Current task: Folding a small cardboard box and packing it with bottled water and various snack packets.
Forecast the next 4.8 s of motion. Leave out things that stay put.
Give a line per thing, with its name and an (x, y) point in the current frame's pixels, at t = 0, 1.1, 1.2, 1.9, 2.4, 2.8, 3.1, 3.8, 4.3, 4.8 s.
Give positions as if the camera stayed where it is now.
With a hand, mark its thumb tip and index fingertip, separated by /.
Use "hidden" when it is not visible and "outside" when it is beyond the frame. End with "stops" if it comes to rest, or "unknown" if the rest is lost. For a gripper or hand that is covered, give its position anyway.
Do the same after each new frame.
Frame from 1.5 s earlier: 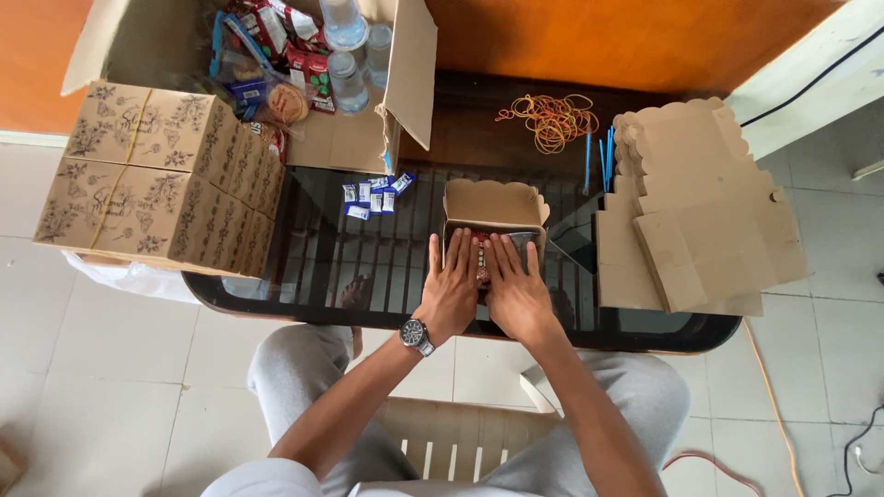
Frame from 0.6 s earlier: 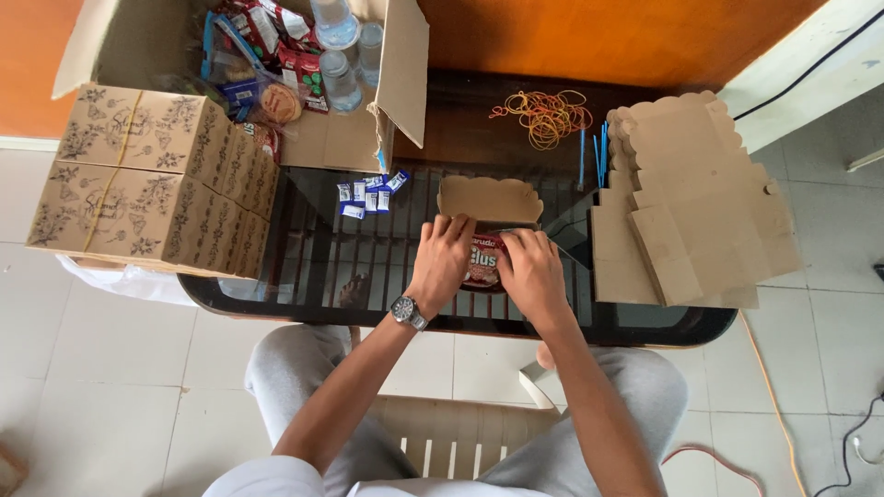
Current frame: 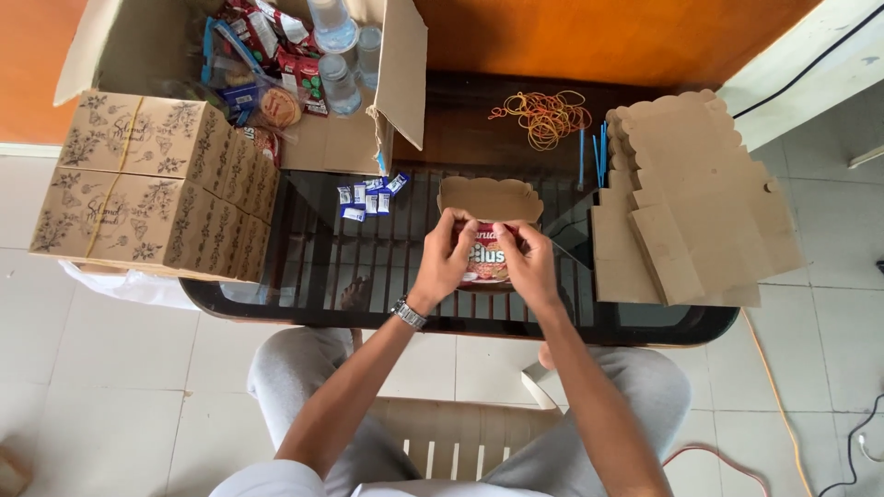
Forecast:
red Garuda Pilus snack packet: (486, 254) (505, 243) (507, 241) (491, 253) (479, 255) (489, 256) (481, 254) (486, 246) (484, 254) (483, 237)
left hand: (472, 224)/(474, 227) (501, 268)/(493, 278) (499, 262)/(495, 278) (492, 237)/(490, 242) (459, 226)/(471, 239) (469, 228)/(466, 223) (459, 226)/(462, 224) (470, 240)/(473, 222) (466, 239)/(473, 234) (468, 258)/(473, 227)
right hand: (491, 231)/(486, 236) (537, 217)/(522, 226) (541, 216)/(528, 224) (514, 223)/(505, 233) (506, 227)/(492, 243) (511, 230)/(524, 224) (506, 234)/(508, 231) (500, 247)/(500, 223) (502, 240)/(499, 227) (492, 250)/(501, 209)

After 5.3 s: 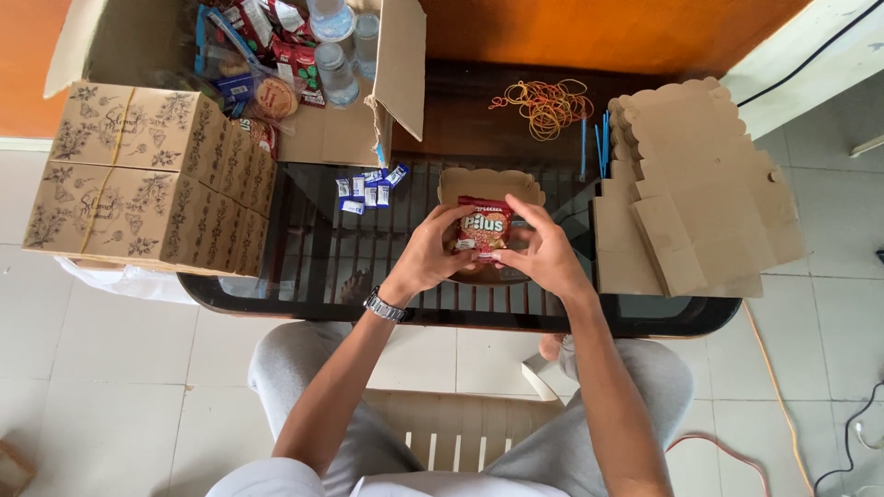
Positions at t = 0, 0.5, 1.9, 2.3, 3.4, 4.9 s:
red Garuda Pilus snack packet: (483, 228) (475, 214) (488, 249) (488, 254) (481, 252) (478, 233)
left hand: (476, 258)/(474, 210) (475, 244)/(466, 197) (473, 268)/(480, 240) (477, 274)/(487, 244) (471, 271)/(476, 234) (227, 55)/(225, 54)
right hand: (493, 260)/(510, 197) (493, 244)/(489, 243) (498, 268)/(498, 243) (492, 273)/(488, 237) (487, 277)/(479, 229) (468, 261)/(473, 242)

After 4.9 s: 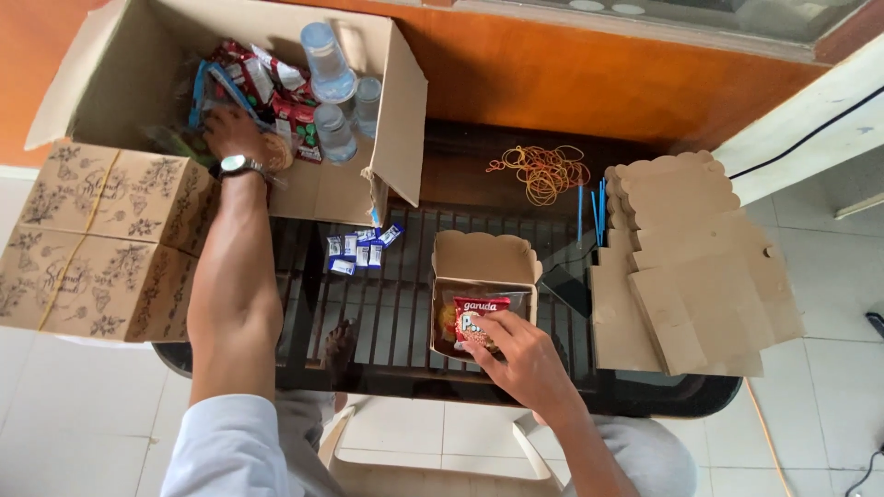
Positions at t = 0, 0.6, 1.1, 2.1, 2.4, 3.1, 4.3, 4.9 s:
red Garuda Pilus snack packet: (481, 322) (482, 329) (490, 348) (486, 369) stops
blue Goriorio cookie packet: hidden hidden hidden (438, 278) (474, 318) (490, 299) (475, 310) (461, 323)
left hand: (228, 108)/(226, 107) (247, 126)/(245, 129) (244, 99)/(253, 98) (443, 313)/(446, 284) (469, 343)/(479, 319) (459, 296)/(470, 296) (446, 279)/(452, 268) (466, 281)/(460, 278)
right hand: (468, 346)/(473, 323) (465, 344)/(467, 324) (463, 342)/(465, 326) (472, 326)/(471, 309) (497, 306)/(491, 294) (527, 291)/(511, 285) (500, 318)/(500, 302) (469, 354)/(472, 340)

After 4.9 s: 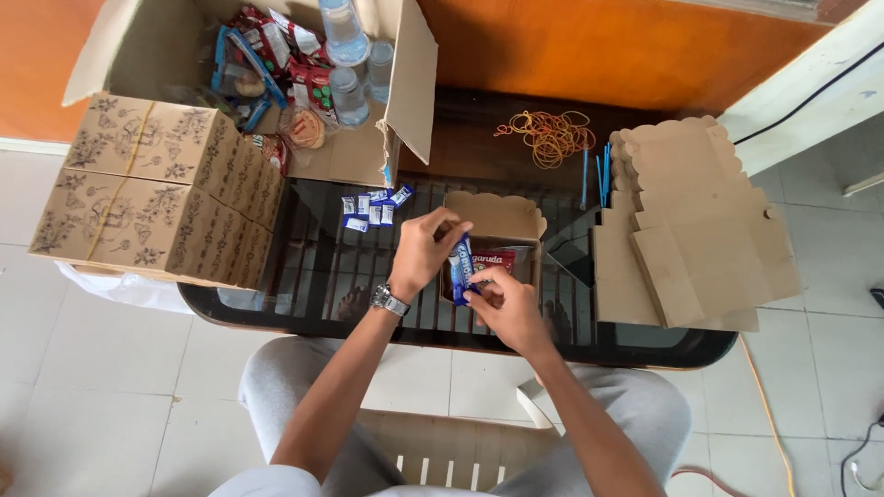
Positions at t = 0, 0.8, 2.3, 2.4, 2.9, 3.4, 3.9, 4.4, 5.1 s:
left hand: (466, 228)/(461, 225) (448, 244)/(455, 244) (452, 292)/(465, 250) (451, 290)/(467, 252) (455, 284)/(464, 246) (461, 285)/(465, 249) (455, 289)/(464, 246) stops
right hand: (468, 297)/(472, 284) (458, 289)/(457, 299) (474, 300)/(474, 258) (475, 299)/(476, 259) (473, 299)/(480, 255) (477, 307)/(477, 258) (467, 304)/(475, 262) (479, 300)/(486, 259) (479, 298)/(478, 270)

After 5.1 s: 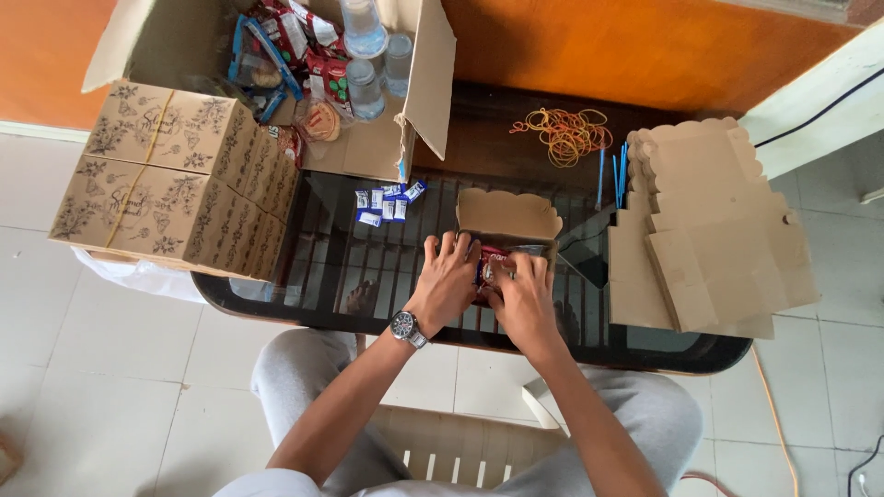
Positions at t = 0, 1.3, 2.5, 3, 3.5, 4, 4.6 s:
left hand: (467, 285)/(473, 246) (458, 281)/(474, 264) (471, 279)/(483, 259) (480, 278)/(485, 260) (483, 276)/(491, 251) (484, 273)/(489, 258) (483, 279)/(487, 263)
right hand: (492, 296)/(492, 269) (493, 283)/(494, 248) (498, 273)/(497, 257) (495, 269)/(493, 255) (498, 270)/(496, 254) (497, 267)/(492, 252) (490, 267)/(488, 259)

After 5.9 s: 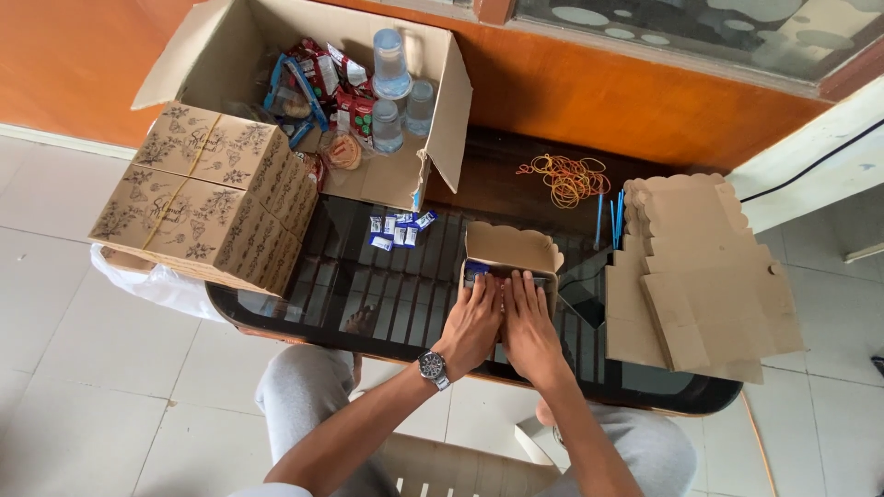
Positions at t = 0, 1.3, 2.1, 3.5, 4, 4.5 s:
green snack in clear wrapper: hidden hidden hidden (326, 94) (325, 117) (325, 117)
left hand: (495, 320)/(499, 285) (494, 315)/(500, 283) (443, 220)/(462, 199) (335, 116)/(318, 94) (325, 137)/(300, 142) (329, 141)/(293, 129)

